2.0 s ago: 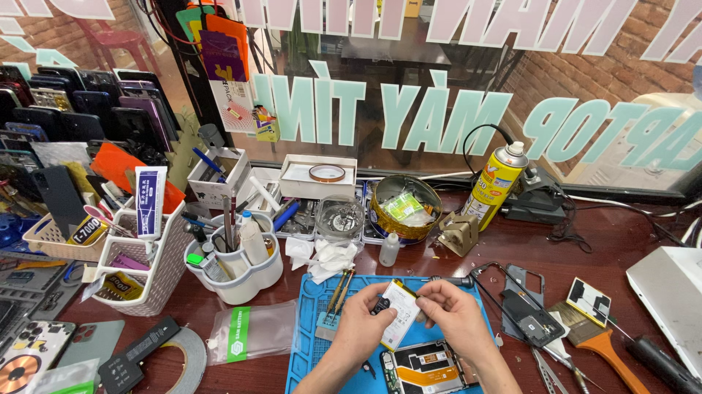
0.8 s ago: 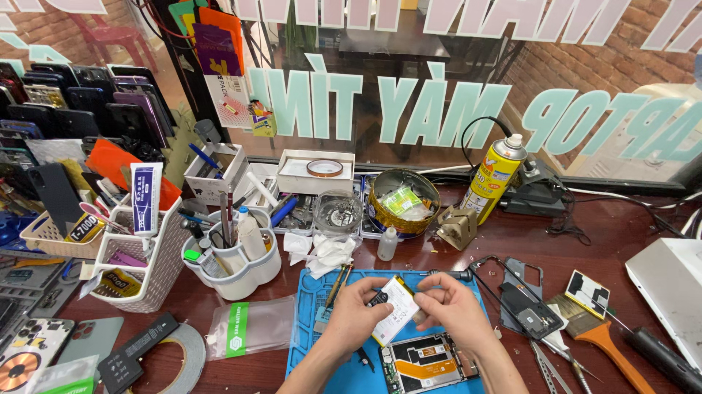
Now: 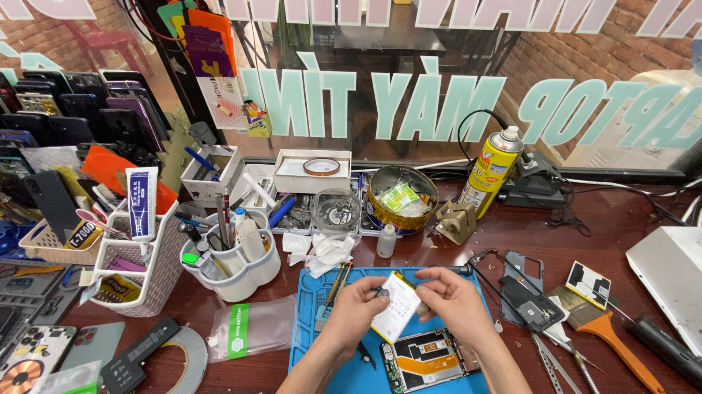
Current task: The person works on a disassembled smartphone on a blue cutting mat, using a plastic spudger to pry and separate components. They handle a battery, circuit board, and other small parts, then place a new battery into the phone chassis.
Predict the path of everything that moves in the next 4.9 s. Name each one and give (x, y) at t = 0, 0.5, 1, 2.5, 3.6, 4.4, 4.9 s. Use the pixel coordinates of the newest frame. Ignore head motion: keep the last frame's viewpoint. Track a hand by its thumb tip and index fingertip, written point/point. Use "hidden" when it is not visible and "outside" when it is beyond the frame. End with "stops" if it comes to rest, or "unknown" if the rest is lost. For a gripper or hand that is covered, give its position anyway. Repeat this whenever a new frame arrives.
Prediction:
white phone battery with yellow edges: (395, 308) (406, 285) (403, 290) (375, 264) (424, 352) (423, 353) (431, 349)
blue protective film: hidden hidden (400, 284) (433, 256) (431, 229) stops
left hand: (388, 301)/(391, 283) (404, 302)/(399, 280) (379, 274)/(417, 285) (364, 268)/(380, 263) (418, 377)/(414, 338) (419, 386)/(413, 345) (424, 379)/(424, 340)
right hand: (420, 291)/(415, 278) (453, 266)/(431, 262) (422, 281)/(418, 271) (461, 256)/(459, 250) (481, 347)/(478, 333) (468, 373)/(460, 353) (463, 365)/(460, 348)

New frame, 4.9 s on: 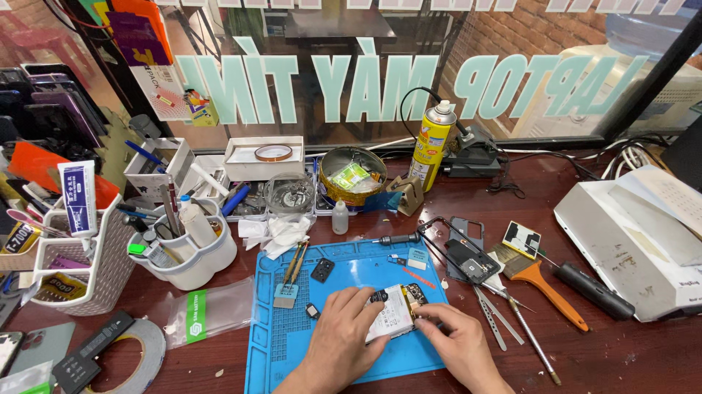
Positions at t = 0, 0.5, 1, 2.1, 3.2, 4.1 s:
right hand: (420, 324)/(418, 311) (423, 315)/(420, 315) (415, 320)/(419, 321) (422, 340)/(413, 317) (431, 340)/(429, 319) (426, 347)/(413, 318)

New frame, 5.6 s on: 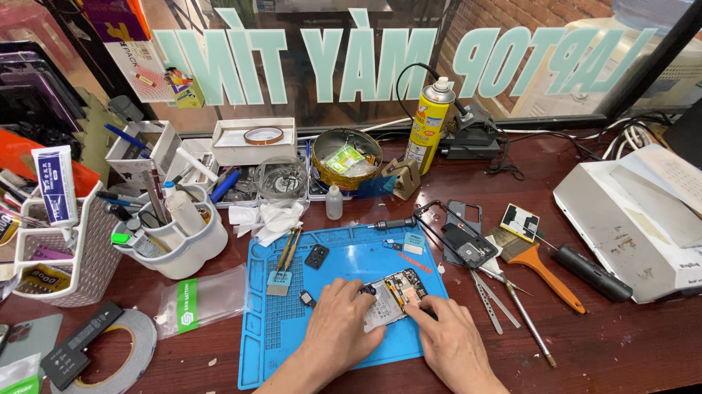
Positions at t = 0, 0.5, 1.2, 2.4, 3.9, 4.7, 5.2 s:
white phone battery with yellow edges: (380, 304) (379, 304) (378, 305) (382, 281) (360, 249) (361, 253) (363, 254)
opened smartphone chassis: (387, 300) (387, 300) (387, 300) (392, 275) (358, 244) (360, 247) (362, 248)
left hand: (378, 330)/(369, 303) (377, 329)/(370, 301) (376, 332)/(368, 295) (381, 312)/(362, 266) (350, 269)/(356, 254) (350, 271)/(353, 260) (353, 272)/(353, 262)
right hand: (423, 329)/(409, 307) (424, 324)/(411, 306) (424, 327)/(410, 306) (394, 311)/(387, 311) (373, 269)/(377, 233) (371, 273)/(367, 265) (369, 274)/(366, 265)

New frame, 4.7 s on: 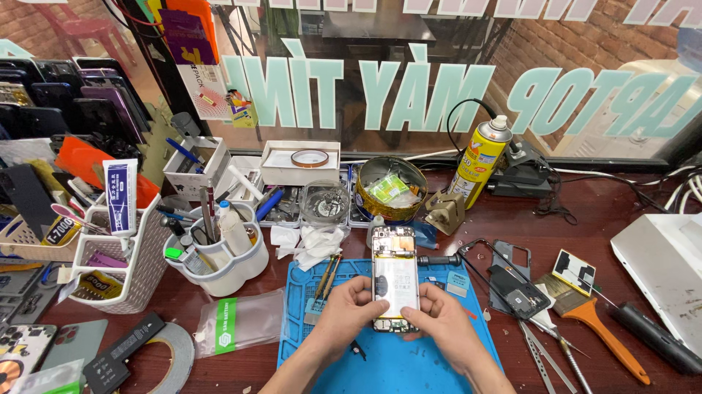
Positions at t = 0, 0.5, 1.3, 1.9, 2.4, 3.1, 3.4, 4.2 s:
white phone battery with yellow edges: (396, 286) (398, 286) (397, 286) (392, 289) (396, 309) (406, 303) (403, 300) (397, 297)
opened smartphone chassis: (395, 279) (397, 280) (396, 279) (391, 282) (398, 300) (408, 294) (406, 292) (399, 290)
left hand: (384, 304)/(388, 292) (387, 305)/(386, 294) (393, 308)/(392, 294) (383, 288)/(387, 286) (386, 294)/(394, 293) (396, 312)/(399, 294) (392, 311)/(398, 295) (386, 298)/(392, 293)
right hand: (406, 309)/(401, 298) (403, 309)/(399, 298) (419, 294)/(419, 290) (417, 295)/(420, 300) (408, 300)/(409, 283) (422, 290)/(415, 283) (415, 297)/(410, 289) (428, 289)/(408, 279)

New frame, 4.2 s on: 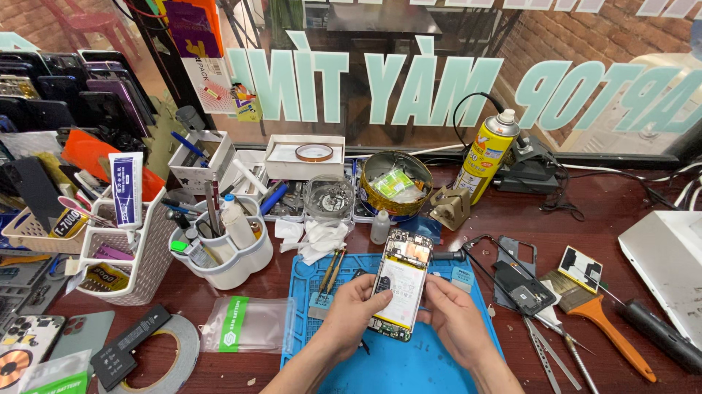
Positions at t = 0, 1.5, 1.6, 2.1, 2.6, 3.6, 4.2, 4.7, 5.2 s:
white phone battery with yellow edges: (400, 292) (401, 307) (402, 309) (403, 310) (402, 310) (408, 280) (406, 277) (397, 279) (401, 286)
opened smartphone chassis: (403, 285) (403, 299) (404, 300) (405, 301) (404, 301) (408, 278) (406, 272) (397, 273) (403, 279)
left hand: (390, 293)/(396, 288) (397, 301)/(402, 292) (399, 300)/(403, 293) (398, 300)/(402, 294) (398, 303)/(401, 295) (387, 293)/(404, 296) (392, 301)/(399, 291) (394, 303)/(394, 287) (400, 317)/(397, 291)
right hand: (432, 285)/(412, 275) (433, 288)/(422, 281) (429, 288)/(419, 285) (429, 287)/(419, 282) (429, 289)/(421, 286) (422, 287)/(413, 283) (410, 301)/(412, 279) (410, 304)/(406, 273) (419, 294)/(414, 281)

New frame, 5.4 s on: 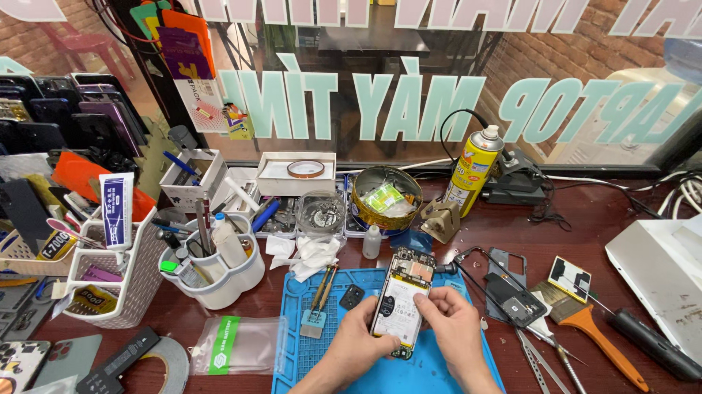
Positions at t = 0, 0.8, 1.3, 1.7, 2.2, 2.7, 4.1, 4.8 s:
white phone battery with yellow edges: (399, 312) (392, 309) (393, 296) (395, 296) (407, 322) (404, 328) (398, 325) (401, 332)
opened smartphone chassis: (401, 303) (395, 300) (394, 290) (396, 290) (411, 316) (407, 320) (405, 313) (403, 323)
left hand: (398, 341)/(396, 314) (395, 334)/(389, 309) (391, 320)/(391, 292) (397, 329)/(389, 295) (397, 349)/(404, 316) (401, 334)/(403, 318) (396, 329)/(398, 316) (395, 327)/(401, 320)
right hand: (419, 298)/(419, 298) (417, 301)/(420, 285) (404, 322)/(400, 306) (404, 329)/(404, 307) (433, 301)/(423, 295) (420, 307)/(411, 296) (421, 306)/(412, 290) (432, 295)/(423, 298)

